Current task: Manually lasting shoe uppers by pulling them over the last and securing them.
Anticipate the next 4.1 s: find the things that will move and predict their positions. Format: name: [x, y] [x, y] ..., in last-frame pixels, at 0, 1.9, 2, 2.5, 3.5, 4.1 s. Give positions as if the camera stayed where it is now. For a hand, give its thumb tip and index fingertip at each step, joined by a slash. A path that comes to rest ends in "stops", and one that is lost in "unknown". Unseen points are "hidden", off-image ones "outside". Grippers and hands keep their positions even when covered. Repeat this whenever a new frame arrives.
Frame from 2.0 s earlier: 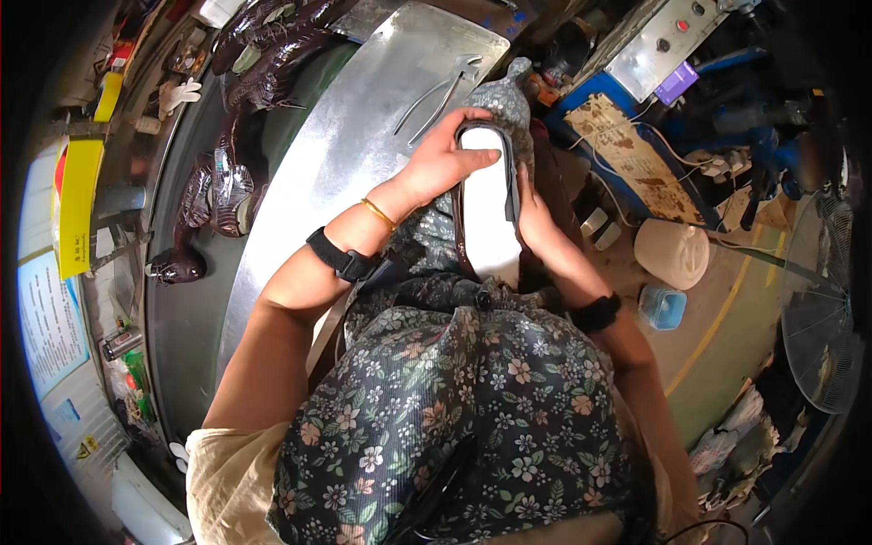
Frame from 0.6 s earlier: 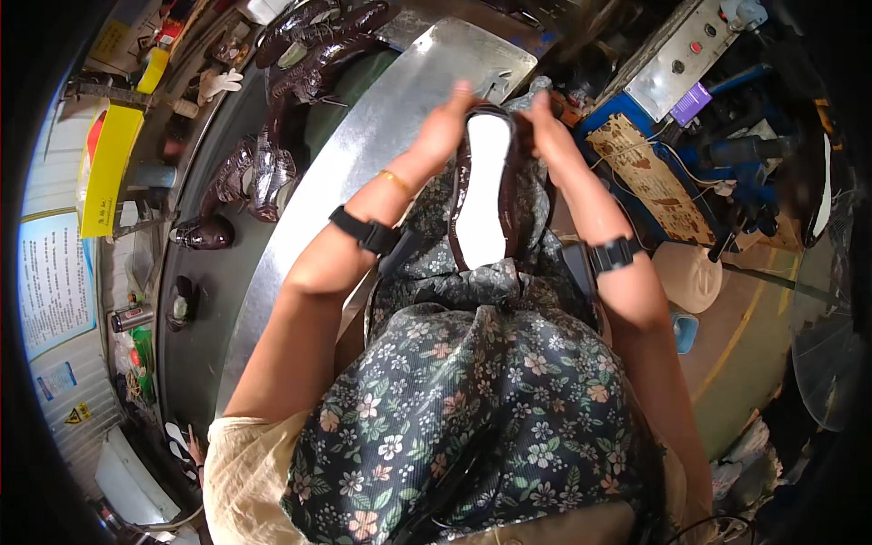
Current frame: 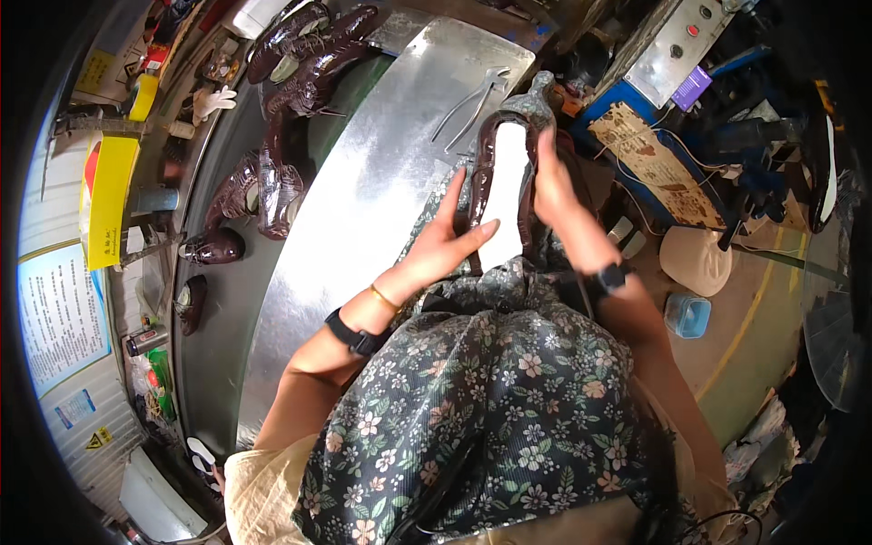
glossy burgundy lace-up shoe: [503, 191] [399, 135] [399, 135] [399, 135] [679, 70] [839, 164]
glossy burgundy lace-up shoe: [822, 170] [831, 171] [822, 168] [517, 265] outside outside
left hand: [492, 224]/[466, 173] [602, 191]/[603, 175] [611, 187]/[611, 169] [497, 231]/[485, 181] [522, 182]/[519, 119] [508, 224]/[511, 202]
right hand: [547, 130]/[504, 125] [808, 197]/[834, 205] [795, 203]/[828, 210] [577, 247]/[560, 228] [682, 148]/[701, 95] [818, 175]/[831, 150]

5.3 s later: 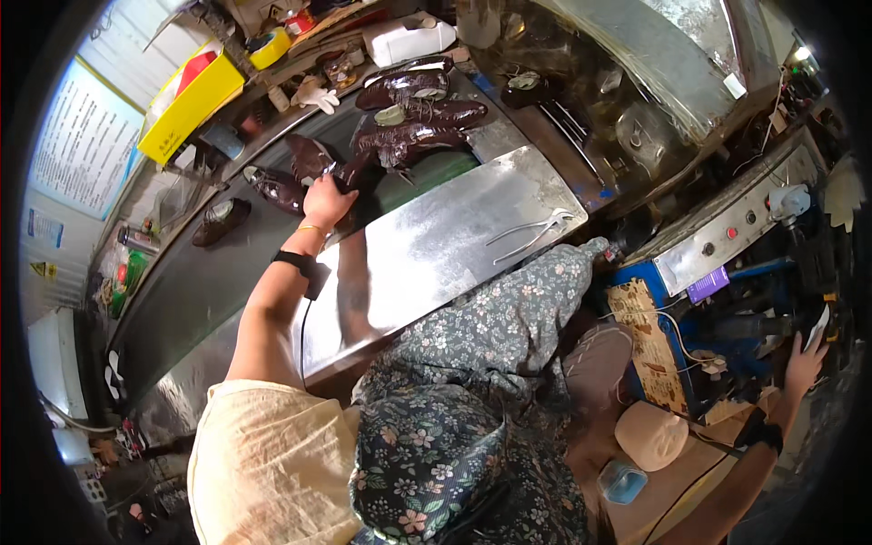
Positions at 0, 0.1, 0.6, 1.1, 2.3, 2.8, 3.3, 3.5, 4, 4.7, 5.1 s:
glossy burgundy lace-up shoe: [809, 341] [810, 356] [810, 356] [810, 356] [810, 356] [810, 356] [810, 356] [810, 356] [810, 356] [797, 372] [787, 360]
glossy burgundy lace-up shoe: [343, 191] [342, 196] [477, 256] [527, 337] [527, 341] [522, 330] [504, 322] [511, 324] [513, 332] [441, 232] [434, 236]
left hand: [355, 192]/[332, 181] [362, 178]/[346, 165] [432, 311]/[444, 312] [566, 259]/[573, 276] [547, 295]/[553, 267] [518, 246]/[530, 260] [503, 296]/[493, 273] [502, 259]/[517, 275] [541, 288]/[537, 269] [441, 290]/[452, 257] [502, 318]/[512, 305]
right hand: [800, 335]/[816, 323] [764, 310]/[776, 293] [553, 190]/[553, 172] [556, 288]/[569, 272] [544, 310]/[553, 325] [545, 317]/[532, 305] [523, 319]/[538, 301] [556, 307]/[546, 303] [568, 247]/[554, 250] [786, 347]/[805, 337] [759, 369]/[791, 367]

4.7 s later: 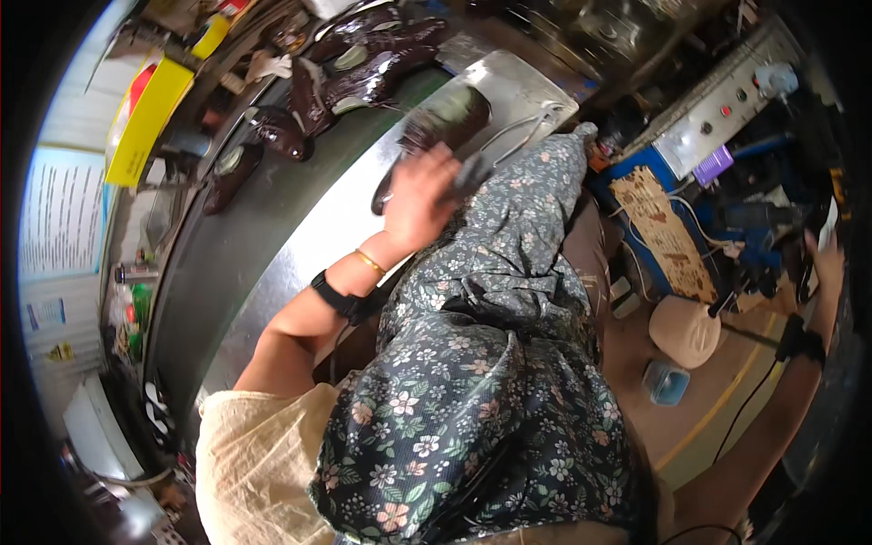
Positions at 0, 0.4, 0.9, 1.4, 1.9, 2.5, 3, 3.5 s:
glossy burgundy lace-up shoe: [820, 245] [811, 225] [550, 271] [588, 79] [503, 17] stops
glossy burgundy lace-up shoe: [433, 143] [427, 149] [427, 149] [436, 149] [440, 110] [502, 307] [557, 292] [556, 291]
metal lasting pliers: [525, 129] [525, 129] [525, 129] [525, 129] [525, 129] [549, 122] [616, 330] [610, 306]
left hand: [448, 204]/[451, 168] [519, 215]/[525, 201] [556, 275]/[554, 217] [436, 180]/[411, 140] [437, 124]/[438, 109] [510, 306]/[547, 269] [575, 293]/[585, 274] [569, 286]/[583, 263]
right hand: [803, 222]/[819, 214] [784, 240]/[814, 239] [605, 286]/[586, 254] [622, 96]/[615, 92] [501, 127]/[520, 112] [546, 111]/[544, 121] [606, 358]/[594, 348] [608, 340]/[603, 333]

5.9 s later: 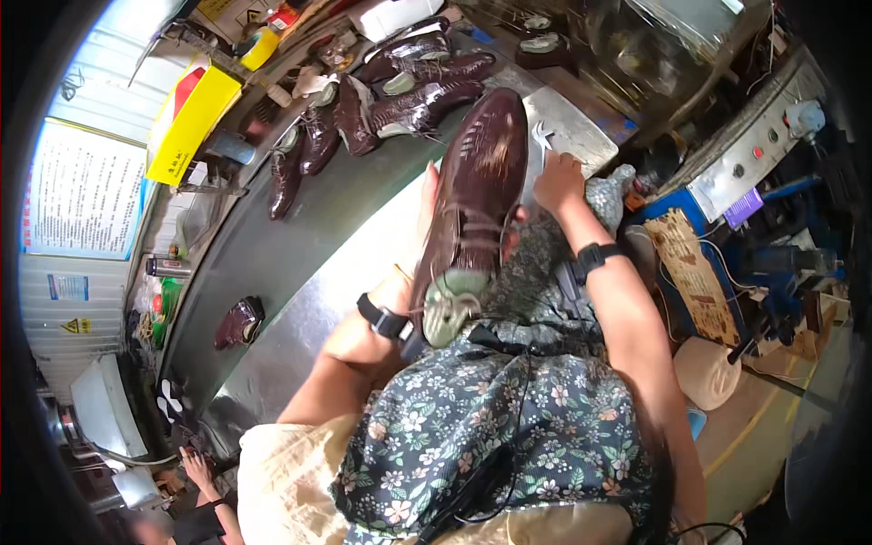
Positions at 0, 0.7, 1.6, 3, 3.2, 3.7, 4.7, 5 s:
glossy burgundy lace-up shoe: [473, 211] [597, 326] [853, 288] [843, 266] [846, 260] [831, 295] stops
glossy burgundy lace-up shoe: [424, 110] [424, 110] [424, 110] [424, 110] [417, 102] [428, 97] [583, 273] [575, 269]
metal lasting pliers: [546, 150] [527, 156] stops
left hand: [421, 158]/[515, 177] [599, 309]/[614, 280] outside [544, 150]/[534, 115] [455, 121]/[449, 89] [429, 111]/[425, 91] [604, 197]/[608, 214] [605, 234]/[607, 193]
right hand: [544, 167]/[554, 149] [603, 376]/[609, 325] [838, 301]/[854, 295] [829, 271]/[847, 269] [837, 268]/[852, 265] [775, 239]/[779, 222] [596, 239]/[607, 214] [589, 261]/[606, 240]

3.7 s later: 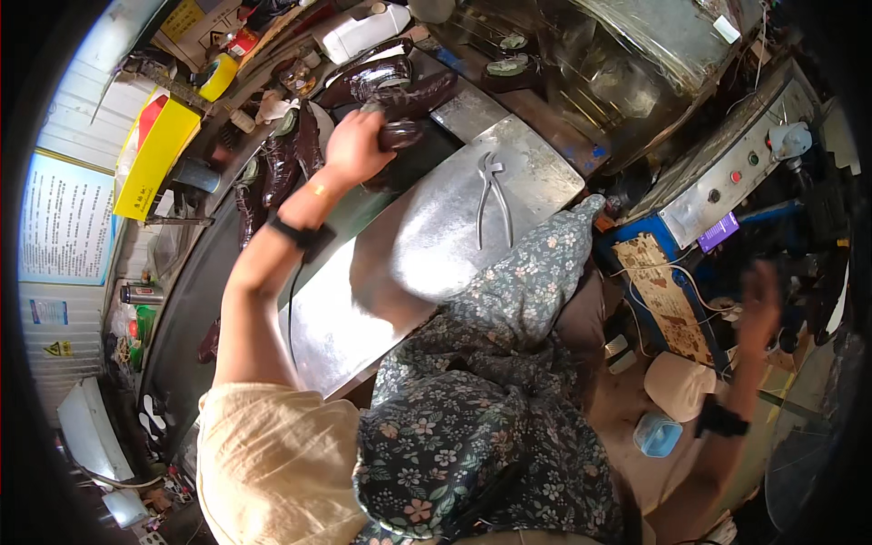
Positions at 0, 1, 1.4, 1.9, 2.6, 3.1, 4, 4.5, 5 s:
glossy burgundy lace-up shoe: [387, 136] [543, 337] [536, 333] [540, 340] [546, 337] [528, 346] [524, 322] [535, 322] [524, 390]
left hand: [389, 149]/[385, 129] [572, 246]/[575, 261] [570, 288]/[574, 246] [550, 285]/[554, 255] [554, 278]/[553, 247] [531, 295]/[531, 264] [523, 260]/[511, 258] [520, 286]/[509, 250] [539, 388]/[554, 364]
right hand: [752, 277]/[757, 259] [559, 300]/[572, 273] [553, 316]/[572, 292] [580, 318]/[578, 311] [583, 288]/[584, 285] [585, 295]/[551, 302] [529, 306]/[534, 284] [526, 327]/[552, 282] [560, 381]/[569, 367]

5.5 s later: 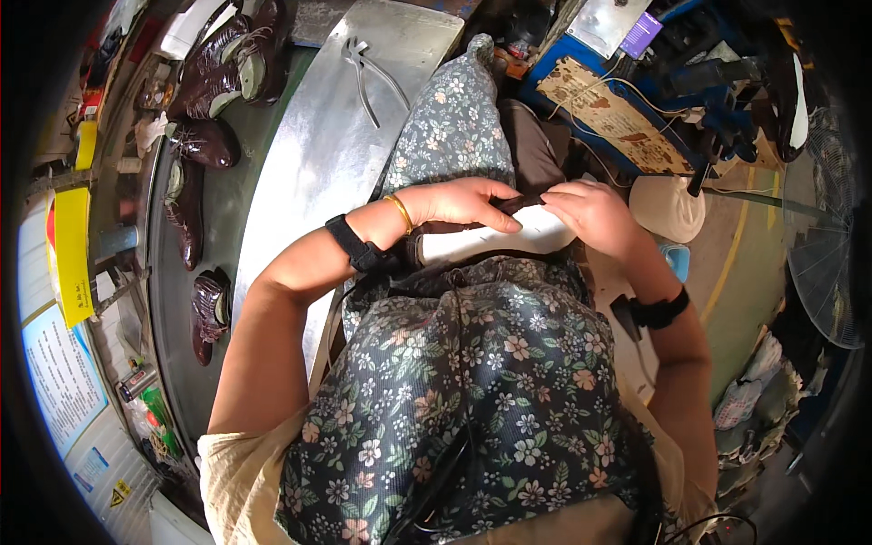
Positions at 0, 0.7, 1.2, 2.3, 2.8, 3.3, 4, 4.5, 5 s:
glossy burgundy lace-up shoe: [493, 234] [491, 233] [494, 239] [492, 231] [503, 241] [513, 230] [504, 230] [402, 146] [493, 233]
metal lasting pliers: [371, 76] [371, 76] [371, 76] [538, 109] [571, 231] [529, 229] [572, 216] [562, 88] [634, 144]
left hand: [518, 232]/[526, 223] [518, 230]/[522, 217] [522, 231]/[521, 214] [515, 228]/[516, 196] [532, 235]/[527, 212] [532, 204]/[527, 205] [537, 243]/[542, 217] [419, 147]/[418, 115] [524, 233]/[522, 217]
right hand: [553, 210]/[551, 198] [536, 210]/[532, 196] [532, 185]/[534, 182] [546, 158]/[558, 168] [588, 261]/[591, 263] [544, 260]/[558, 255] [574, 245]/[580, 252] [565, 130]/[556, 152] [619, 182]/[610, 220]

